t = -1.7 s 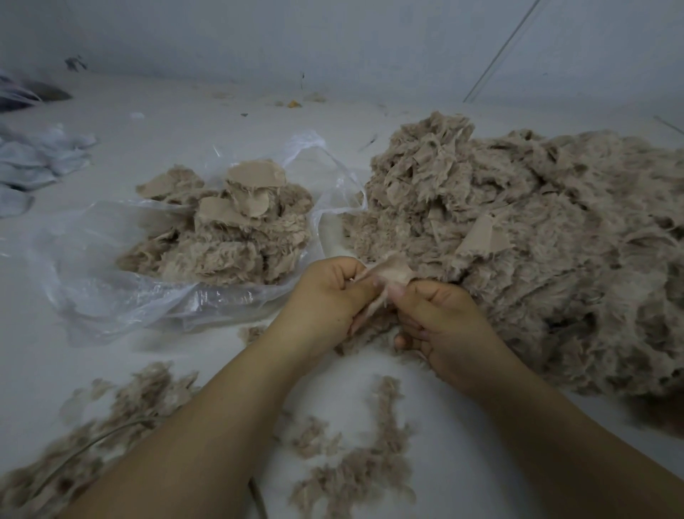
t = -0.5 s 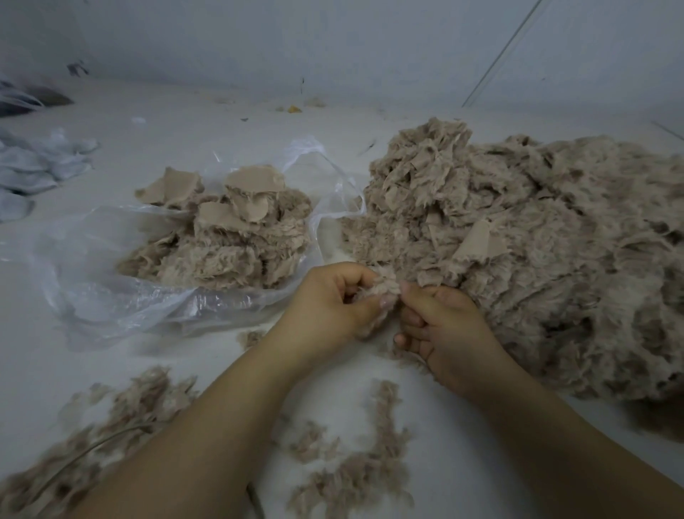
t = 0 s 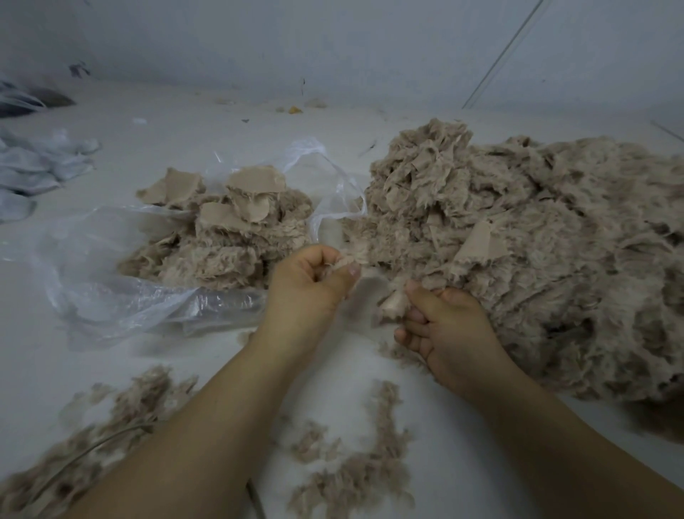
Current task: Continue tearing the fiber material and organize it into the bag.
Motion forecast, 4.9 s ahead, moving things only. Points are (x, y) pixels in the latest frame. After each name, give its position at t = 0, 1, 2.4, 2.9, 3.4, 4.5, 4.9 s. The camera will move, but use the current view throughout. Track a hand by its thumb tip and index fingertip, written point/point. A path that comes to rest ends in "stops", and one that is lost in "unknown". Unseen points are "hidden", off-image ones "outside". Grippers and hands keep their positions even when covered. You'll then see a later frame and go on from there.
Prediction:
beige fiber scrap: (393, 303) (385, 307) (382, 310) (370, 329) (377, 329) (379, 295) (203, 186)
left hand: (355, 265)/(348, 275) (396, 298)/(390, 291) (375, 288)/(367, 312) (380, 289)/(376, 292) (343, 270)/(345, 279) (374, 294)/(356, 316) (314, 250)/(303, 227)
right hand: (404, 279)/(403, 299) (397, 305)/(397, 308) (387, 296)/(386, 314) (370, 305)/(375, 325) (381, 302)/(387, 326) (381, 302)/(379, 319) (399, 292)/(399, 310)

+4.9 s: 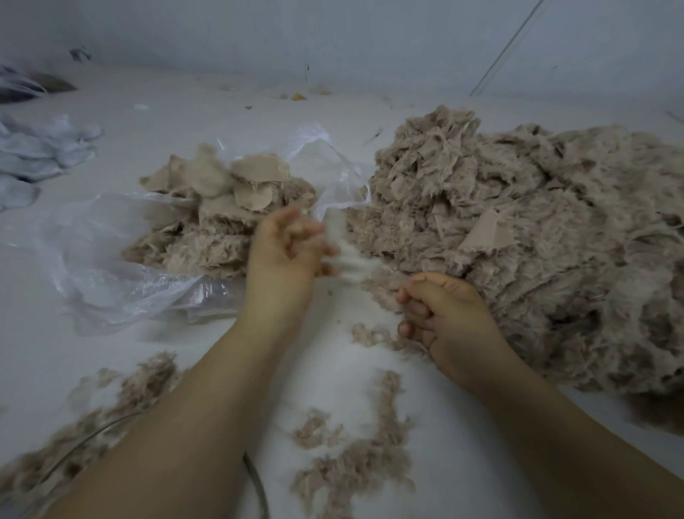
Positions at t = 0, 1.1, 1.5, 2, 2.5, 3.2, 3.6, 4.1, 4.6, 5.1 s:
beige fiber scrap: (385, 289) (381, 288) (380, 288) (393, 276) hidden hidden hidden hidden hidden hidden
left hand: (318, 239)/(307, 216) (363, 255)/(363, 283) (361, 249)/(361, 289) (384, 275)/(372, 302) (348, 259)/(358, 257) (411, 323)/(405, 308) (401, 268)/(400, 255) (390, 261)/(396, 270) (406, 286)/(394, 263) (365, 265)/(372, 271)
right hand: (402, 282)/(402, 300) (393, 283)/(387, 293) (392, 282)/(385, 292) (376, 295)/(374, 300) (396, 292)/(393, 294) (425, 265)/(430, 291) (427, 268)/(432, 295) (439, 272)/(434, 291) (439, 272)/(420, 287) (403, 275)/(401, 273)

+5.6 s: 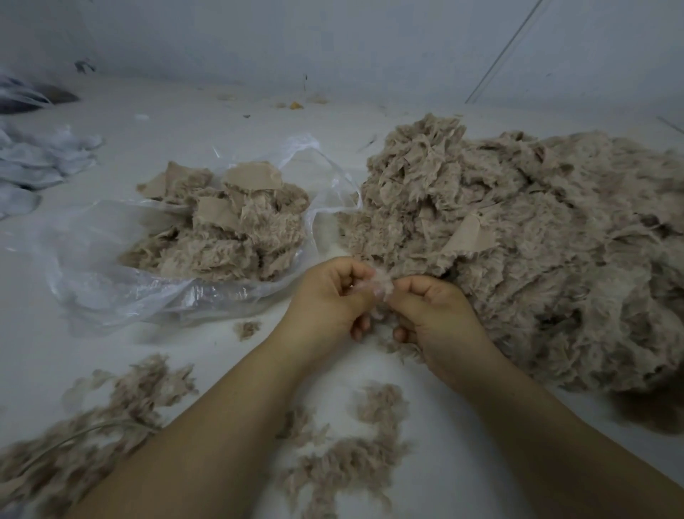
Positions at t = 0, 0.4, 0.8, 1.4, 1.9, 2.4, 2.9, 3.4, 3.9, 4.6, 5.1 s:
beige fiber scrap: (375, 287) (371, 282) (369, 298) (372, 299) (370, 287) (378, 289) (333, 231) (257, 187) stops
beige fiber scrap: hidden hidden hidden hidden hidden hidden hidden (393, 290) (371, 276) (378, 303) (364, 284)
left hand: (377, 284)/(375, 280) (354, 266)/(369, 260) (352, 283)/(374, 275) (374, 275)/(368, 289) (351, 254)/(359, 284) (368, 321)/(352, 328) (325, 247)/(329, 255) (393, 301)/(402, 274) (356, 268)/(367, 277) (388, 294)/(383, 297) (367, 278)/(356, 292)
right hand: (378, 286)/(374, 297) (389, 268)/(376, 297) (374, 285)/(372, 308) (381, 282)/(376, 298) (380, 285)/(372, 298) (388, 280)/(381, 287) (392, 276)/(390, 294) (410, 266)/(407, 298) (409, 264)/(408, 297) (390, 273)/(390, 303) (405, 259)/(386, 290)

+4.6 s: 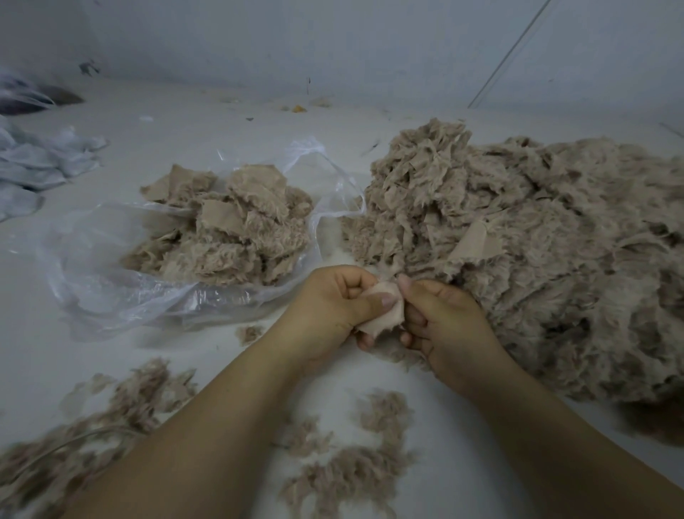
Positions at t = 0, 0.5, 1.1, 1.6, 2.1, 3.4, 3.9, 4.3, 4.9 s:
beige fiber scrap: (383, 309) (368, 290) (378, 317) (384, 309) (379, 322) (277, 213) (284, 269) stops
beige fiber scrap: hidden hidden hidden hidden hidden hidden (383, 291) (385, 305) (387, 275)
left hand: (393, 300)/(387, 303) (371, 284)/(361, 298) (377, 281)/(380, 301) (385, 291)/(377, 297) (395, 296)/(388, 306) (295, 231)/(309, 242) (380, 272)/(396, 248) (392, 295)/(394, 280) (368, 280)/(380, 272)
right hand: (395, 279)/(395, 309) (409, 265)/(390, 296) (379, 302)/(377, 304) (378, 308)/(377, 305) (374, 327)/(376, 321) (396, 286)/(393, 316) (398, 281)/(393, 311) (395, 280)/(396, 302) (400, 278)/(401, 283)

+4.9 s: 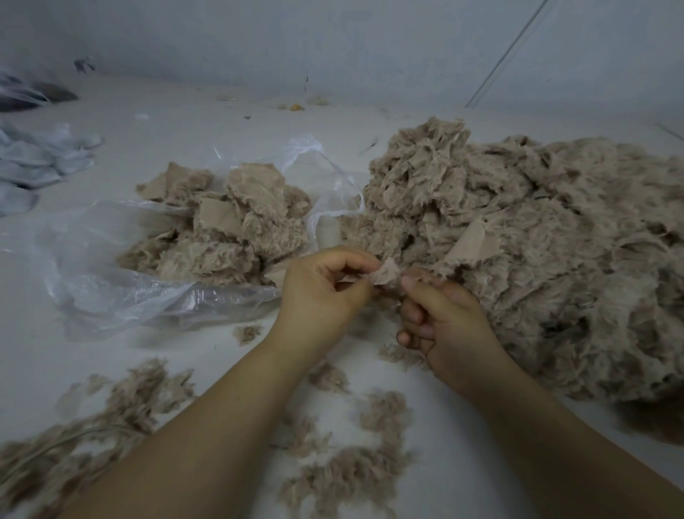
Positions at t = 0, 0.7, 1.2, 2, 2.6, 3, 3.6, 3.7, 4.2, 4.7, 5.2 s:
clear plastic bag: (180, 256) (180, 256) (180, 256) (180, 256) (180, 256) (180, 256) (180, 256) (180, 256) (179, 255) (208, 268) (214, 265)
small heap of torn beige fiber: (223, 230) (223, 230) (223, 230) (223, 230) (223, 230) (223, 230) (223, 230) (223, 230) (223, 230) (253, 247) (255, 241)
beige fiber scrap: (261, 189) (261, 189) (261, 189) (261, 189) (261, 189) (261, 189) (261, 189) (261, 189) (261, 189) (311, 224) (315, 219)
beige fiber scrap: (386, 275) (390, 296) (382, 304) (395, 323) (392, 314) (398, 314) (363, 264) (317, 232) hidden hidden hidden
left hand: (367, 280)/(379, 272) (363, 292)/(372, 293) (362, 272)/(382, 268) (392, 301)/(377, 300) (371, 274)/(355, 293) (370, 334)/(363, 326) (345, 253)/(342, 268) (298, 238)/(304, 237) (298, 274)/(292, 275) (370, 278)/(343, 310) (321, 283)/(317, 292)
right hand: (399, 278)/(400, 283) (393, 285)/(393, 299) (391, 299)/(395, 313) (403, 310)/(396, 318) (392, 290)/(374, 303) (398, 286)/(378, 302) (387, 286)/(390, 314) (392, 286)/(393, 315) (391, 289)/(386, 312) (375, 291)/(368, 310) (379, 290)/(374, 313)

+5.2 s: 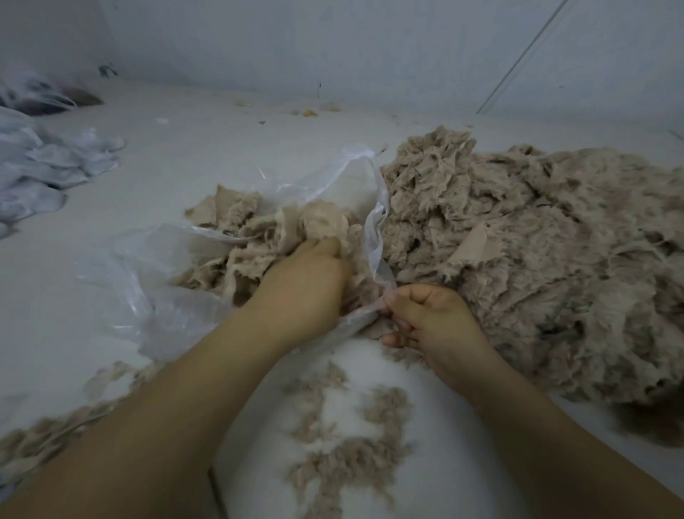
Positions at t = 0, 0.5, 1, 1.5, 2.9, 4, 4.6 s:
clear plastic bag: (233, 262) (242, 252) (243, 246) (236, 266) stops
small heap of torn beige fiber: (269, 241) (258, 231) (231, 222) (232, 242) stops
beige fiber scrap: (365, 303) (365, 303) (365, 303) (389, 325) (384, 324) (389, 304) (391, 306)
left hand: (330, 282)/(325, 291) (302, 281)/(299, 283) (266, 268)/(265, 267) (371, 328)/(369, 316) (375, 283)/(372, 288) (387, 347)/(383, 330) (380, 289)/(376, 301)
right hand: (385, 290)/(380, 311) (389, 287)/(383, 308) (389, 288)/(380, 306) (406, 276)/(403, 305) (391, 317)/(395, 326) (396, 289)/(387, 305) (396, 284)/(395, 304)

